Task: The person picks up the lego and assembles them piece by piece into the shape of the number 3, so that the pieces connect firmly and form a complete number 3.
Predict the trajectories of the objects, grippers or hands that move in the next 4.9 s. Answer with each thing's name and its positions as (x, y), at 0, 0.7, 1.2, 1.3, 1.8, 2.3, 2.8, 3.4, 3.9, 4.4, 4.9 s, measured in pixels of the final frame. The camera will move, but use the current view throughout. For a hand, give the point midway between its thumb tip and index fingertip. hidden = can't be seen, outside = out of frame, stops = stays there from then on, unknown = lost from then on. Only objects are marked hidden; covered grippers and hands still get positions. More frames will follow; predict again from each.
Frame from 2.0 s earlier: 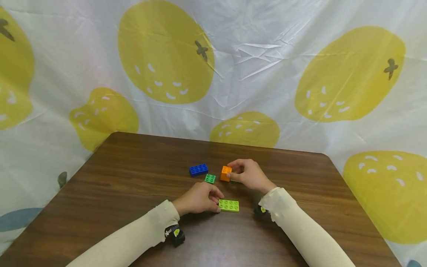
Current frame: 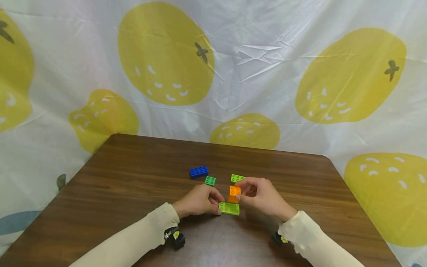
orange square lego brick: (234, 194) (238, 201) (237, 205) stops
right hand: (237, 189) (240, 196) (239, 199) (239, 200) (238, 200) (239, 201) (238, 201) (238, 201) (237, 199) (235, 188) (229, 180)

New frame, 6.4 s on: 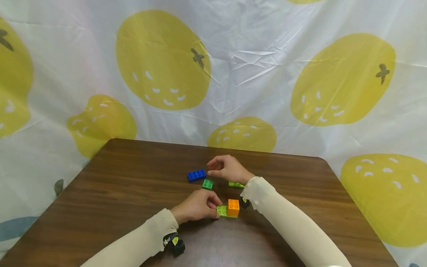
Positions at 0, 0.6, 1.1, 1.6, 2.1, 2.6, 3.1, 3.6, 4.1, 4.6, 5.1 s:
blue rectangular lego brick: (196, 175) (196, 175) (196, 176) (196, 177) (200, 175) (202, 173) (206, 170) (211, 173) (213, 175) (216, 180) (219, 186)
right hand: (211, 168) (207, 171) (204, 170) (205, 173) (208, 172) (210, 170) (214, 169) (219, 172) (222, 174) (225, 178) (226, 184)

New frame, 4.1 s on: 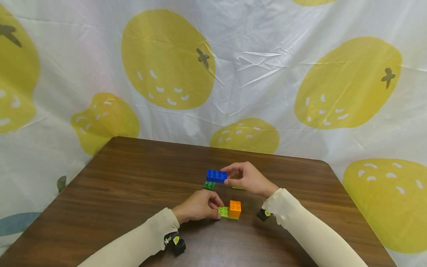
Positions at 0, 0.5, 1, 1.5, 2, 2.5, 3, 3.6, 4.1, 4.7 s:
blue rectangular lego brick: (216, 176) (219, 181) (221, 187) (224, 192) (228, 196) (230, 199) (230, 201) stops
left hand: (223, 208) (224, 208) (224, 208) (224, 207) (224, 208) (223, 209) (223, 208) (225, 206) (226, 197) (226, 198)
right hand: (225, 175) (228, 179) (229, 185) (232, 189) (236, 193) (237, 196) (237, 198) (238, 199) stops

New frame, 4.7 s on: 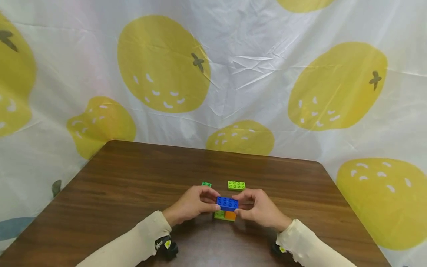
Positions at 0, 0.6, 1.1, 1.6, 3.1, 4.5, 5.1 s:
right hand: (235, 202) (235, 204) (234, 203) (235, 194) (226, 178) (209, 181) (211, 185)

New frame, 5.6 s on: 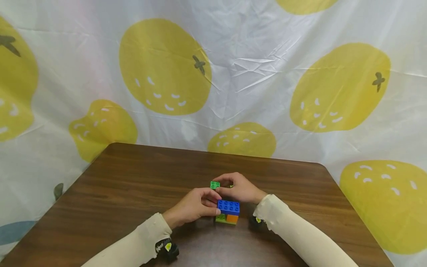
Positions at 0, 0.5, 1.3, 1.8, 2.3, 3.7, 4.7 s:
green square lego brick: (215, 185) (223, 183) (227, 184) (230, 186) (233, 191) (235, 200) (236, 202)
right hand: (217, 183) (225, 178) (229, 178) (232, 180) (235, 184) (237, 193) (237, 196)

